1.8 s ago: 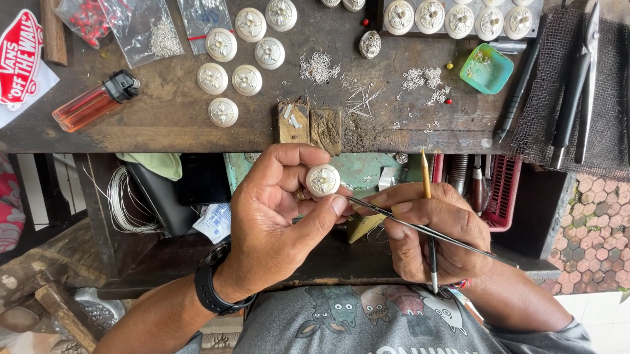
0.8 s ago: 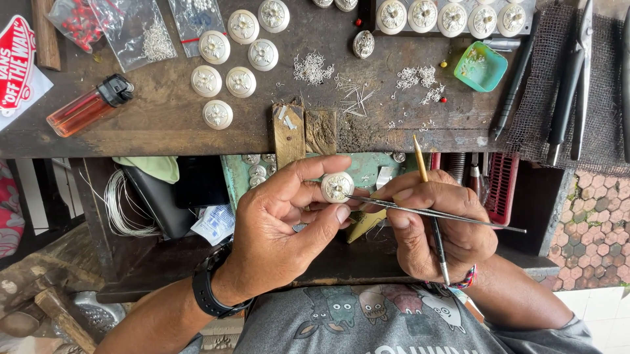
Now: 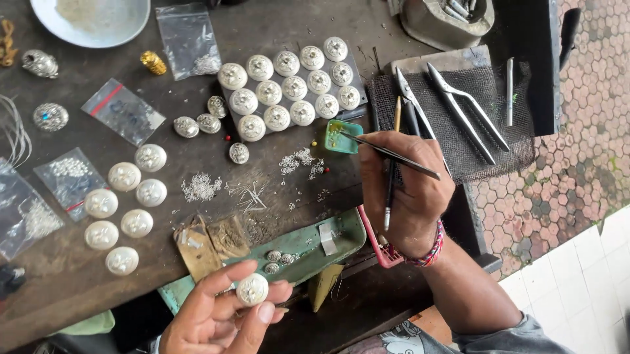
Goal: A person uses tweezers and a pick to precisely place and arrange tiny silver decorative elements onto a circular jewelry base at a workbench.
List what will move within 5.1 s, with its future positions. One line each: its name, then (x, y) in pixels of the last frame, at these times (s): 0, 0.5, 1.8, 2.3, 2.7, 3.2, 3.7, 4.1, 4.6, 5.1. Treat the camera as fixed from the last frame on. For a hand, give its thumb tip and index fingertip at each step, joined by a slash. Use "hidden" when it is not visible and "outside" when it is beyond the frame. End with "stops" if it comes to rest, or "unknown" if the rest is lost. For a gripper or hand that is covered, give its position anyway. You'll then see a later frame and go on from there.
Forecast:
round silver jewelry base: (252, 289) (256, 291) (238, 294) (243, 296) stops
long metal tweezers: (392, 154) (384, 146) (335, 311) (313, 319) (311, 318) (313, 317) stops
black pick with wooden tip: (392, 165) (385, 156) (331, 297) (310, 304) (308, 304) (311, 303) stops
left hand: (270, 305)/(255, 265) (272, 311)/(257, 266) (250, 313)/(240, 267) (255, 313)/(245, 268) (259, 313)/(248, 267) stops
right hand: (367, 144)/(370, 143) (363, 138)/(365, 135) (308, 312)/(316, 305) (292, 324)/(291, 308) (289, 319)/(289, 306) stops

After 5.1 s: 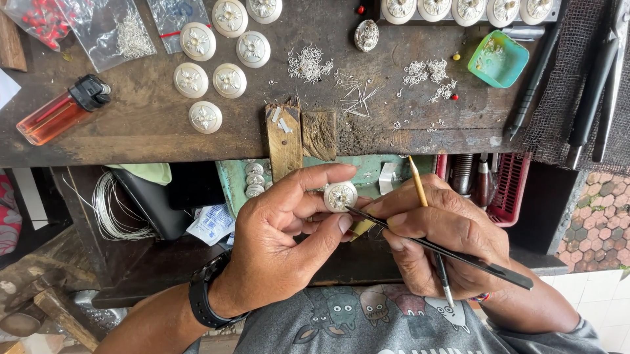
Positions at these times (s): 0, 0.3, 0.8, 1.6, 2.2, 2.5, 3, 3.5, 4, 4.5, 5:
round silver jewelry base: (340, 197) (339, 197) (340, 196) (324, 198) (322, 214) (342, 208) (341, 185) (341, 182) (323, 182) (311, 192) (312, 192)
long metal tweezers: (439, 248) (439, 248) (440, 248) (520, 222) outside outside outside outside stops
black pick with wooden tip: (431, 232) (431, 232) (433, 232) (517, 240) outside outside outside outside outside (610, 107) (605, 103)
left hand: (347, 220)/(352, 171) (346, 221)/(350, 171) (348, 220)/(351, 172) (333, 222)/(323, 180) (336, 248)/(331, 183) (353, 234)/(350, 183) (344, 215)/(339, 157) (350, 212)/(341, 156) (331, 207)/(322, 157) (310, 221)/(309, 173) (305, 222)/(309, 171)
right hand: (396, 234)/(402, 224) (395, 237)/(400, 225) (397, 235)/(404, 225) (472, 235)/(481, 216) outside outside outside outside outside (594, 75)/(594, 74) (591, 72)/(591, 75)

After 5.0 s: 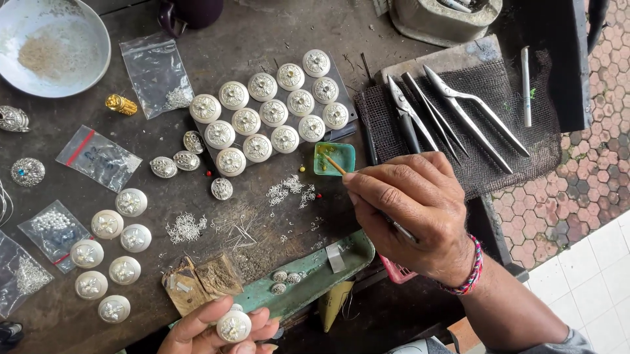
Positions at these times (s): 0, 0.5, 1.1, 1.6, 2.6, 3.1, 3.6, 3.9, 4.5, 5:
round silver jewelry base: (233, 325) (234, 325) (236, 324) (234, 328) (199, 341) (206, 339) stops
black pick with wooden tip: (371, 200) (372, 199) (371, 201) (375, 241) outside outside outside stops
right hand: (351, 182)/(350, 185) (358, 185)/(349, 185) (359, 189)/(348, 187) (363, 217)/(349, 224) outside/(287, 342) outside outside outside outside outside

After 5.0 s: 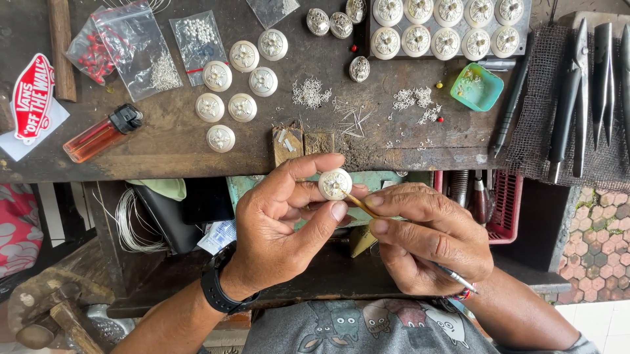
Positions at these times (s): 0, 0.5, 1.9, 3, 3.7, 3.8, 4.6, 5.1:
long metal tweezers: (603, 86) (603, 86) (609, 83) (509, 170) (487, 158) stops
black pick with wooden tip: (412, 243) (410, 244) outside (523, 161) (502, 150) (503, 151) (502, 154) (499, 155)
left hand: (343, 208)/(339, 160) (343, 207)/(340, 161) (355, 208)/(345, 164) (357, 198)/(346, 162) (354, 205)/(346, 165) (354, 204)/(346, 164) stops
right hand: (383, 231)/(378, 228) (381, 235)/(376, 234) (617, 100)/outside (492, 141)/(509, 141) (476, 134)/(486, 127) (475, 136)/(487, 129) (470, 139)/(484, 131) (474, 140)/(480, 133)

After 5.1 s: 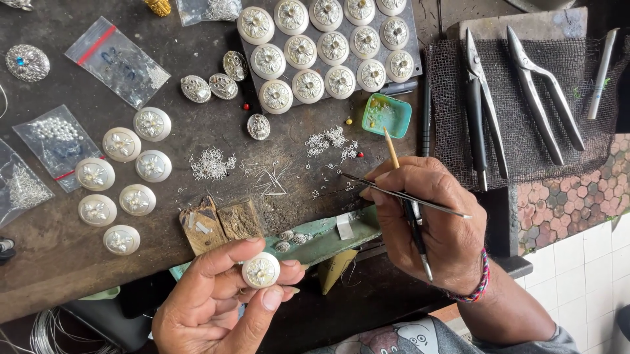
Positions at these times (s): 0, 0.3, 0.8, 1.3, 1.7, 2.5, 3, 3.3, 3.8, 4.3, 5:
round silver jewelry base: (261, 269) (259, 274) (243, 287) (240, 286) (242, 285) (241, 284) (244, 289) (240, 296) (241, 292) (241, 290) (246, 292)
long metal tweezers: (406, 196) (411, 271) outside (377, 326) (375, 324) (376, 320) (358, 337) (365, 327) (366, 317) (357, 298) (348, 277)
black pick with wooden tip: (408, 205) (402, 258) (351, 335) (364, 313) (363, 312) (365, 309) (344, 329) (354, 322) (355, 315) (353, 311) (352, 298)
left hand: (277, 285)/(259, 243) (278, 294)/(259, 250) (261, 308)/(242, 263) (259, 305)/(235, 265) (261, 304)/(237, 265) (260, 304)/(236, 265) (265, 308)/(240, 268) (260, 316)/(238, 273) (259, 313)/(237, 269) (260, 309)/(235, 268) (267, 310)/(238, 272)
right hand: (380, 192)/(384, 184) (382, 246)/(383, 253) outside/(326, 336) (355, 317)/(307, 295) (354, 312)/(308, 293) (352, 311)/(311, 293) (323, 336)/(330, 328) (331, 327)/(342, 321) (329, 315)/(344, 320) (330, 313)/(344, 288) (325, 296)/(334, 273)

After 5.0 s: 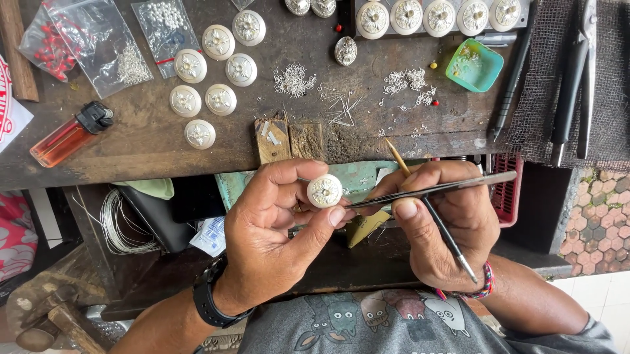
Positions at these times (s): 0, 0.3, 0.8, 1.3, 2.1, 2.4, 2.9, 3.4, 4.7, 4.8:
round silver jewelry base: (324, 191) (326, 193) (335, 187) (342, 193) (339, 195) stops
long metal tweezers: (431, 191) (427, 183) (437, 175) (429, 176) (444, 202) (441, 208) (440, 208) (442, 209) (439, 212) (442, 218)
black pick with wooden tip: (431, 210) (433, 205) (445, 197) (437, 199) (439, 217) (433, 220) stops
left hand: (340, 212)/(321, 171) (343, 215)/(322, 174) (344, 211)/(338, 165) (347, 216)/(345, 170) (345, 218)/(343, 174) stops
right hand: (406, 203)/(415, 187) (406, 198)/(411, 182) (418, 190)/(424, 174) (408, 190)/(414, 178) (411, 210)/(427, 196) (405, 213)/(418, 204) (402, 213)/(412, 208) (401, 212)/(412, 212) (399, 216)/(408, 217) (399, 219)/(407, 226)

